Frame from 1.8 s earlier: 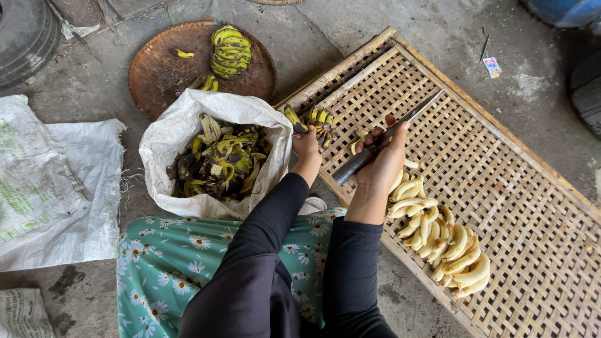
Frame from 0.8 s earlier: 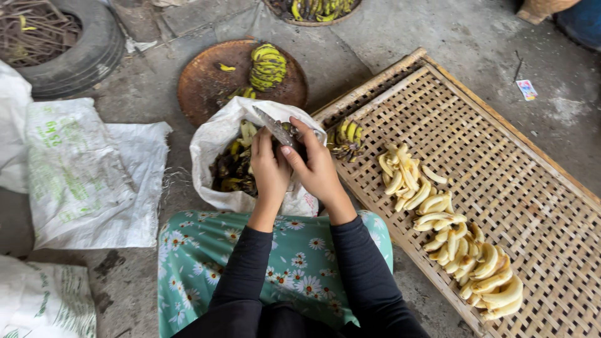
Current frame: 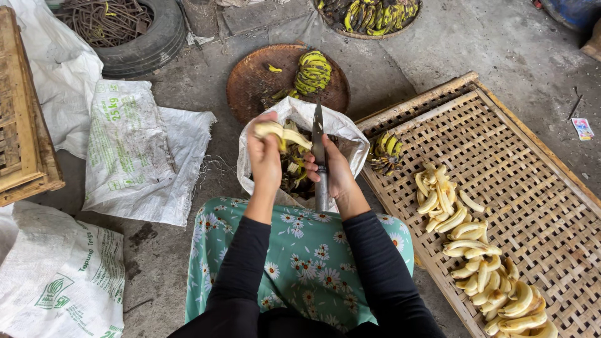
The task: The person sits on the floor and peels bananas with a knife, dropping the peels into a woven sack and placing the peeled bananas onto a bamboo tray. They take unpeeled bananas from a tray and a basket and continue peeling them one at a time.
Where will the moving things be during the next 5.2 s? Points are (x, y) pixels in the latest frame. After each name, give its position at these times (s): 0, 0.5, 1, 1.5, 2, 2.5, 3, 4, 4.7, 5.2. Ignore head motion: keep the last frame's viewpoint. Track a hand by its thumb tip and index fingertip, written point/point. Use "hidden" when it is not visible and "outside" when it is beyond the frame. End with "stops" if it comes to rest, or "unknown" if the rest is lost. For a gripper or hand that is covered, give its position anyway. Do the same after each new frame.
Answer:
knife with dark handle: (319, 156) (312, 148) (317, 140) (325, 146) (336, 142) (334, 142) (337, 141) (310, 142) (316, 164) (349, 134)
small banana: (283, 134) (281, 134) (307, 167) (302, 156) (314, 148) (313, 146) (315, 146) (288, 149) (298, 170) (285, 166)
left hand: (270, 130)/(266, 116) (275, 134)/(274, 124) (308, 156)/(305, 147) (304, 166)/(291, 153) (310, 183)/(307, 173) (274, 163)/(278, 138) (259, 126)/(256, 111) (291, 154)/(272, 129) (279, 154)/(301, 151) (276, 153)/(282, 147)
right hand: (326, 136)/(314, 145) (295, 149)/(299, 139) (309, 146)/(311, 145) (313, 140)/(309, 147) (325, 134)/(321, 141) (321, 136)/(318, 143) (323, 135)/(320, 142) (302, 149)/(307, 136) (301, 162)/(303, 162) (333, 130)/(332, 129)

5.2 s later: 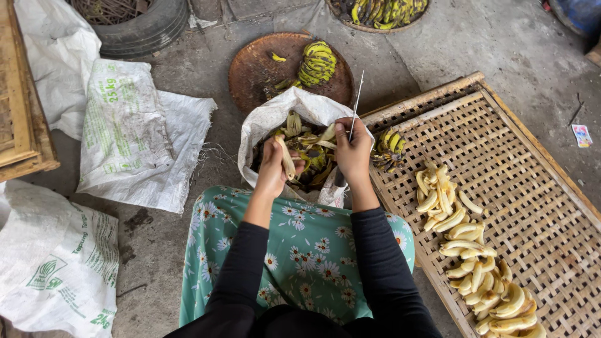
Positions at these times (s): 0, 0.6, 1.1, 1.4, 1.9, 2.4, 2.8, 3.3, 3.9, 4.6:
knife with dark handle: (353, 129) (330, 141) (331, 142) (342, 138) (284, 163) (282, 162) (283, 158) (291, 155) (385, 129) (508, 243)
small banana: (285, 158) (297, 152) (301, 161) (281, 152) (255, 134) (254, 134) (274, 141) (289, 153) (340, 156) (451, 208)
left hand: (277, 143)/(284, 138) (288, 130)/(305, 120) (286, 138)/(307, 127) (262, 133)/(277, 122) (224, 122)/(238, 108) (218, 126)/(235, 114) (243, 123)/(260, 120) (266, 130)/(285, 125) (344, 127)/(348, 131) (471, 199)/(468, 179)
right hand: (337, 123)/(337, 123) (312, 143)/(314, 132) (316, 143)/(318, 143) (334, 142)/(337, 128) (290, 170)/(279, 145) (290, 171)/(281, 147) (294, 167)/(285, 142) (295, 161)/(290, 135) (387, 154)/(401, 118) (529, 247)/(523, 237)

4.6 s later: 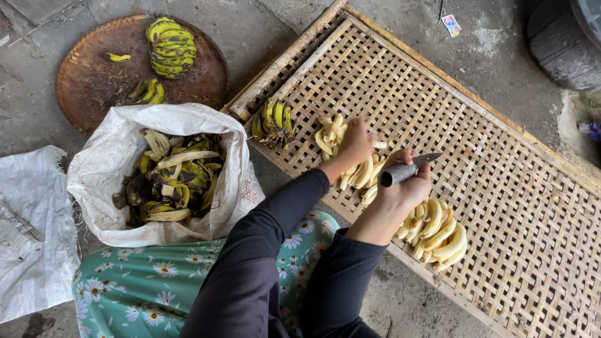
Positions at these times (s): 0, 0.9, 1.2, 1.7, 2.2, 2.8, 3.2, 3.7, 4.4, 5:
knife with dark handle: (409, 168) (399, 154) (397, 152) (397, 149) (373, 123) (165, 158) (152, 161) (174, 138) (185, 150) (211, 107)
small banana: (269, 115) (279, 113) (284, 113) (278, 102) (260, 73) (150, 167) (139, 179) (146, 164) (82, 176) (161, 178)
small bunch of spotted bananas: (274, 124) (283, 126) (289, 127) (288, 128) (279, 124) stops
left hand: (371, 135)/(362, 116) (280, 132)/(273, 113) (280, 132)/(272, 124) (280, 123)/(271, 105) (279, 79)/(262, 72) (160, 157)/(139, 140) (152, 171)/(136, 155) (166, 170)/(163, 153) (83, 173)/(57, 165) (158, 178)/(170, 164)
right hand: (427, 164)/(418, 158) (418, 149)/(405, 141) (414, 146)/(402, 139) (416, 146)/(403, 138) (388, 112)/(374, 101) (170, 171)/(167, 127) (153, 173)/(160, 145) (177, 142)/(179, 153) (170, 151)/(179, 139) (210, 118)/(217, 119)

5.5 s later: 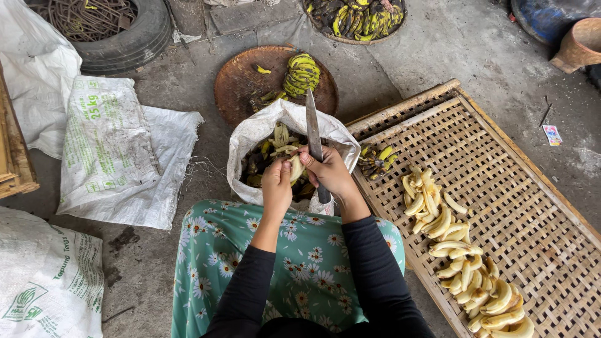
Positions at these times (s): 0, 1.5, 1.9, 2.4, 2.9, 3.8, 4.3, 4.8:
knife with dark handle: (316, 147) (274, 167) (276, 166) (283, 161) (296, 151) (321, 158) (348, 162) (347, 146)
small banana: (296, 168) (253, 137) (259, 140) (281, 155) (286, 162) (266, 160) (262, 160) (269, 162)
left hand: (288, 160)/(293, 161) (227, 123)/(240, 116) (230, 124)/(245, 119) (259, 130)/(271, 128) (274, 138)/(289, 126) (245, 142)/(254, 137) (249, 146)/(245, 135) (270, 150)/(261, 137)
right hand: (302, 154)/(297, 158) (285, 178)/(276, 155) (285, 176)/(278, 152) (292, 168)/(286, 145) (301, 164)/(300, 135) (309, 167)/(311, 170) (344, 175)/(347, 159) (337, 168)/(356, 116)

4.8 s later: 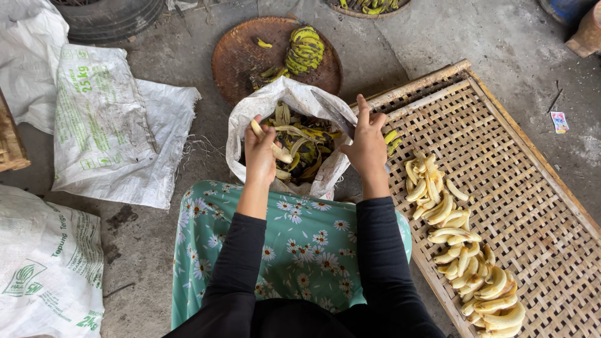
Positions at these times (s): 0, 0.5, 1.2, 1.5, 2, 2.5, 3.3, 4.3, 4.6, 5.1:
knife with dark handle: (351, 129) (322, 136) (341, 136) (370, 118) (525, 242) (545, 230) (527, 211) (313, 148) (295, 149) (301, 144)
small banana: (269, 143) (298, 139) (277, 136) (294, 142) (425, 203) hidden hidden hidden hidden hidden
small banana: hidden hidden hidden hidden (389, 150) (389, 150) (384, 146) (286, 137) (266, 139) (276, 146)
left hand: (271, 130)/(261, 116) (287, 125)/(292, 111) (264, 122)/(267, 108) (280, 129)/(281, 117) (440, 210)/(436, 191) (421, 148)/(424, 132) (403, 139)/(397, 142) (292, 155)/(300, 140) (274, 152)/(281, 139) (283, 160)/(291, 144)
right hand: (341, 151)/(362, 97) (310, 152)/(315, 140) (335, 141)/(340, 138) (359, 130)/(374, 115) (520, 225)/(563, 232) (520, 217)/(547, 223) (509, 200)/(530, 202) (320, 156)/(325, 130) (298, 155)/(302, 136) (305, 149)/(306, 145)

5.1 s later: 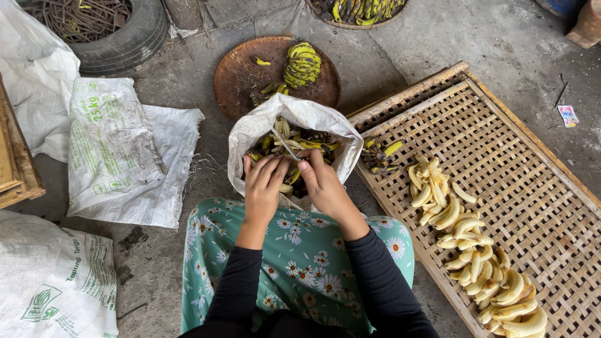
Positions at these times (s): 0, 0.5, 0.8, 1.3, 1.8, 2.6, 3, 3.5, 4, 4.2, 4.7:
knife with dark handle: (296, 158) (305, 159) (312, 148) (322, 138) (332, 139) (312, 144) (316, 142) (309, 149) (305, 149) (328, 137) (355, 131)
small banana: (272, 161) (275, 167) (246, 150) (295, 159) (271, 157) (287, 157) (281, 154) (270, 151) (287, 166) (287, 171) (278, 165)
left hand: (281, 174)/(287, 158) (279, 175)/(287, 160) (246, 160)/(239, 139) (294, 166)/(291, 151) (269, 161)/(266, 146) (288, 164)/(274, 146) (263, 152)/(273, 147) (260, 153)/(257, 151) (288, 159)/(277, 153) (289, 163)/(281, 157) (276, 160)/(270, 155)
right hand: (300, 162)/(301, 158) (309, 148)/(299, 164) (312, 134)/(307, 146) (300, 148)/(302, 138) (315, 143)/(315, 146) (299, 150)/(298, 152) (302, 144)/(301, 146) (293, 160)/(301, 140) (297, 152)/(300, 147) (312, 140)/(317, 135) (353, 146)/(357, 132)

